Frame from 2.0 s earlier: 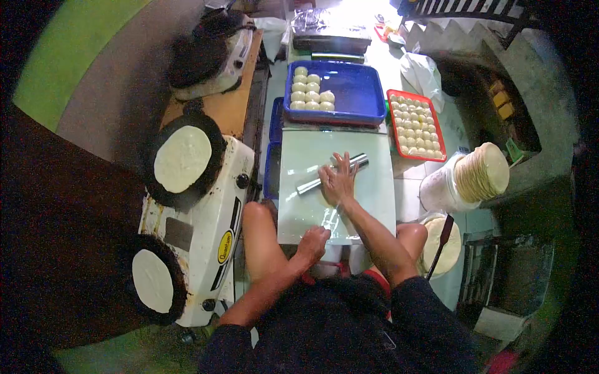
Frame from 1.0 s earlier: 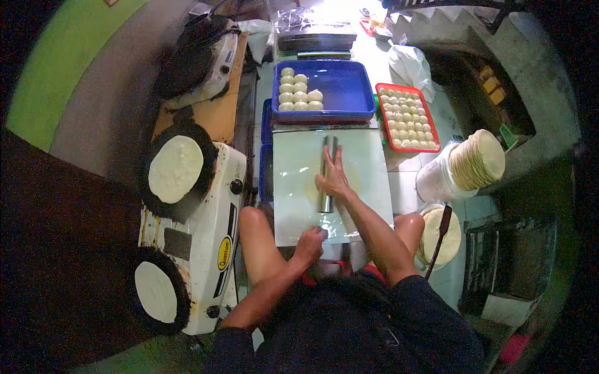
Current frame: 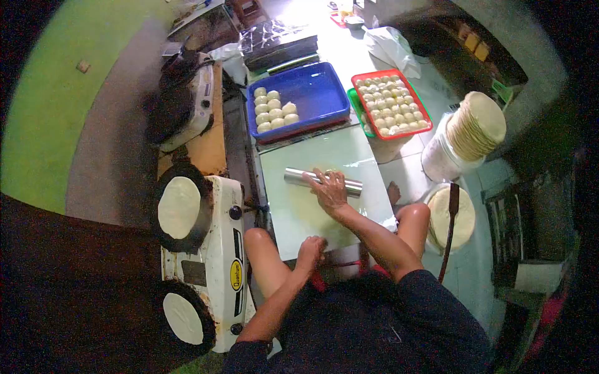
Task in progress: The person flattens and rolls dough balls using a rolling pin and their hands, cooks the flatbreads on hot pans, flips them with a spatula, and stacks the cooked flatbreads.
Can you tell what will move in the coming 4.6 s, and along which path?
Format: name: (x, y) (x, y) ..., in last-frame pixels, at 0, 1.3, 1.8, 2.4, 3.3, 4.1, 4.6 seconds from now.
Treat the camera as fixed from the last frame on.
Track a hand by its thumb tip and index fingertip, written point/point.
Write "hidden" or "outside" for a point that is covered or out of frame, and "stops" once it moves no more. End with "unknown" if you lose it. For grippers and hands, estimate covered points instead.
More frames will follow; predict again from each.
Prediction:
steel rolling pin: (323, 181) (313, 141) stops
long dark spatula: (450, 228) (335, 180) (196, 209) (166, 229) (291, 191) (471, 248) (466, 221)
round cooked flatbread: (179, 208) (179, 208) (179, 208) (173, 206) (272, 157) (448, 216) (447, 218)
left hand: (320, 253)/(323, 245) (324, 204)/(309, 182) (255, 252)/(237, 239) (216, 241)/(215, 234) (288, 213)/(286, 203) (438, 218)/(435, 227) (437, 250)/(448, 238)
right hand: (314, 190)/(305, 174) (376, 226)/(373, 208) (221, 205)/(213, 202) (204, 215)/(197, 212) (329, 204)/(314, 183) (461, 257)/(465, 247) (458, 253)/(460, 250)

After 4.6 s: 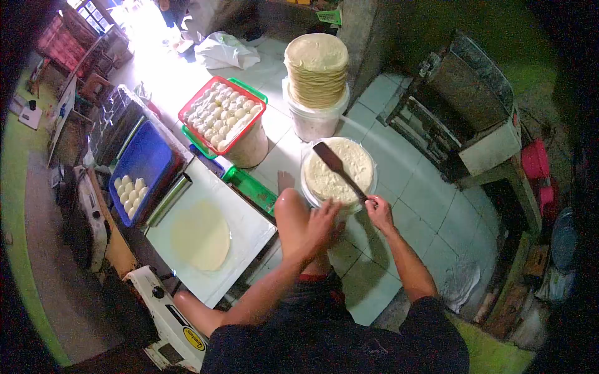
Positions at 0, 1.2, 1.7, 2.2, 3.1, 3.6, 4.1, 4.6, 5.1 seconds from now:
clear plastic sheet: (209, 235) (141, 193) (146, 188) (146, 188) (146, 188) (146, 188) (146, 188) (151, 191) (181, 215)
pale dough piece: (200, 236) (206, 238) (207, 237) (212, 248) (115, 312) (124, 310) stops
left hand: (332, 221)/(337, 202) (147, 229)/(140, 223) (188, 244)/(185, 241) (202, 254)/(210, 253) (133, 327)/(131, 323) (121, 313)/(115, 314) (135, 334)/(135, 333) (128, 231)/(128, 238) (157, 257)/(147, 262)
right hand: (367, 202)/(369, 196) (175, 224)/(177, 224) (191, 224)/(188, 220) (197, 233)/(182, 239) (121, 302)/(122, 302) (121, 312)/(113, 306) (136, 333)/(138, 324) (155, 162)/(159, 161) (124, 177)/(126, 173)

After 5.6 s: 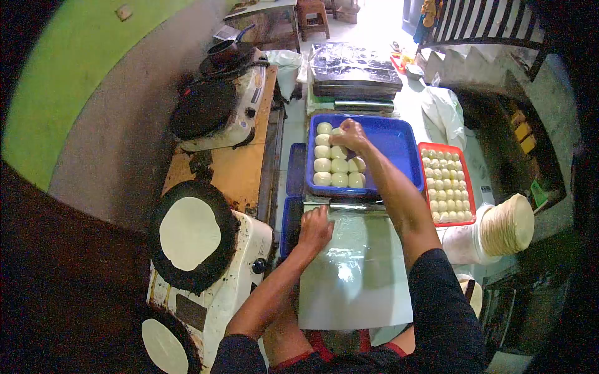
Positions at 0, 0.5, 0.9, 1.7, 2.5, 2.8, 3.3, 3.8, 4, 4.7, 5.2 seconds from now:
steel rolling pin: (363, 208) (363, 208) (363, 208) (365, 206) (357, 268) (355, 271) (362, 262) (367, 263) (369, 257) (366, 266) (371, 262)
clear plastic sheet: (354, 234) (377, 218) (381, 245) (361, 270) stops
pale dough piece: (338, 135) (359, 271) (363, 274) stops
left hand: (332, 224)/(326, 209) (347, 204)/(344, 200) (350, 257)/(350, 253) (345, 320)/(349, 311) (343, 325)/(350, 321) (346, 327)/(352, 324) (349, 326)/(349, 325) (347, 326)/(349, 322) stops
right hand: (331, 139)/(342, 129) (356, 278)/(355, 257) (334, 278)/(349, 245) (381, 230)/(381, 203) (350, 283)/(349, 268) (346, 285)/(345, 270) (349, 277)/(348, 258) (362, 264)/(363, 260) (366, 260)/(366, 258) (351, 287)/(347, 277) (372, 280)/(368, 262)

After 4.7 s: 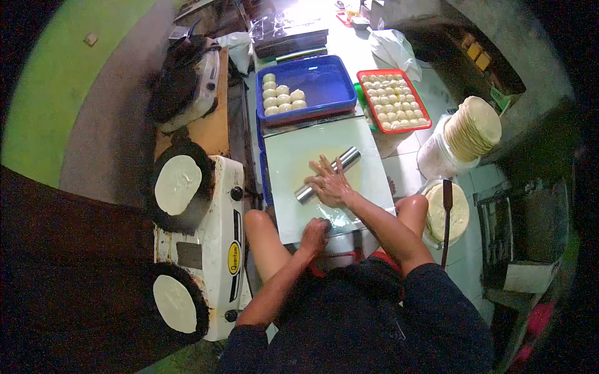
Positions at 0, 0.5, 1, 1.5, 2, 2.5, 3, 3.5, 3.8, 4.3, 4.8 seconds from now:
steel rolling pin: (328, 175) (333, 170) (315, 128) stops
long dark spatula: (447, 221) (447, 221) (447, 221) (447, 217) (218, 255) (185, 276) (176, 313) (187, 262) (187, 267) (178, 287) (464, 212)
round cooked flatbread: (175, 303) (175, 303) (175, 303) (175, 303) (175, 303) (175, 303) (169, 307) (179, 297) (173, 290) (166, 294) (454, 169)
left hand: (325, 235)/(328, 228) (324, 236)/(328, 229) (328, 187)/(320, 168) (347, 188)/(341, 167) (270, 248)/(252, 235) (244, 299)/(234, 291) (241, 297)/(236, 289) (179, 299)/(160, 302) (180, 309)/(174, 281) (124, 308)/(112, 301) (400, 192)/(400, 185)
right hand: (312, 187)/(308, 181) (332, 181)/(321, 163) (331, 132)/(337, 109) (443, 247)/(458, 239) (269, 258)/(249, 255) (192, 268)/(187, 269) (188, 293)/(181, 297) (210, 251)/(198, 252) (207, 256)/(198, 257) (193, 288)/(176, 285) (464, 229)/(469, 211)

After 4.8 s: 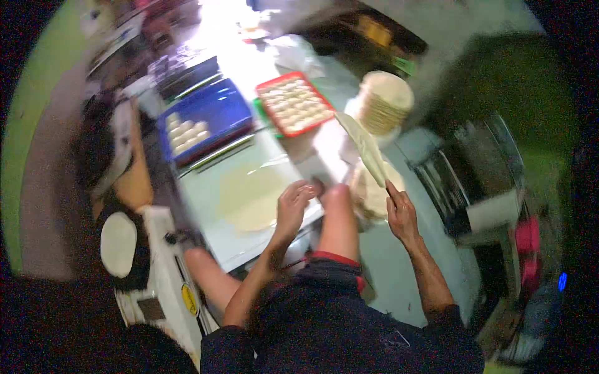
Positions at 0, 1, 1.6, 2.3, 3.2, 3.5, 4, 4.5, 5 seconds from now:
long dark spatula: (387, 184) (394, 183) (386, 185) (385, 190) (353, 170) stops
clear plastic sheet: (251, 201) (251, 201) (251, 201) (250, 196) (229, 166) (238, 177) (240, 173) (213, 127) (208, 131)
round cooked flatbread: (363, 148) (380, 186) stops
pale dough piece: (253, 198) (253, 198) (253, 198) (253, 198) (239, 182) (239, 186) (254, 199) (252, 203) (255, 206)
left hand: (307, 189)/(307, 182) (376, 225)/(379, 205) (237, 248)/(232, 237) (249, 242)/(243, 230) (190, 117)/(188, 117) (221, 158)/(217, 148) (209, 171)/(207, 168) (209, 145)/(205, 133) (229, 187)/(225, 181)
right hand: (391, 200)/(390, 181) (408, 210)/(409, 213) (392, 215)/(396, 218) (386, 216)/(394, 215) (253, 158)/(255, 158) (245, 167)/(247, 167) (286, 230)/(274, 230) (235, 166)/(236, 166) (256, 175)/(248, 166)

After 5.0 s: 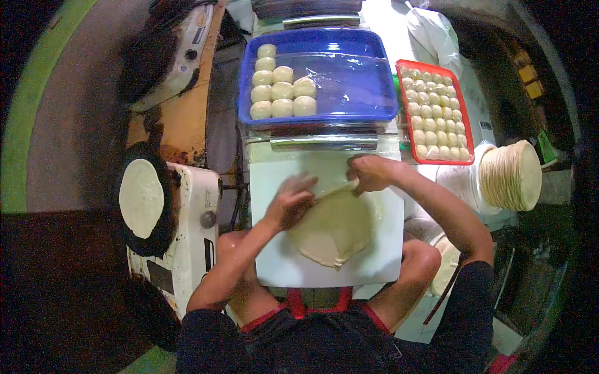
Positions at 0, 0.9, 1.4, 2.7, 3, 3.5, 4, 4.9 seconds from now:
clear plastic sheet: (323, 105) (323, 105) (323, 105) (320, 116) (326, 134) (322, 178) (311, 175) (316, 197)
pale dough piece: (331, 224) (214, 311) (137, 304) (153, 308) stops
pale dough piece: (267, 52) (267, 52) (267, 52) (267, 52) (267, 52) (267, 52) (261, 49) (314, 225)
left hand: (313, 200)/(312, 190) (180, 332)/(185, 325) (144, 342)/(143, 337) (236, 131)/(215, 130) (248, 154)/(230, 156) (260, 173)/(250, 142) (273, 159)/(265, 147) (265, 218)/(268, 214)
right hand: (356, 199)/(350, 176) (182, 335)/(159, 315) (148, 327)/(141, 318) (421, 103)/(419, 104) (414, 117)/(425, 101) (309, 70)/(307, 52) (249, 51)/(264, 45) (276, 237)/(287, 194)

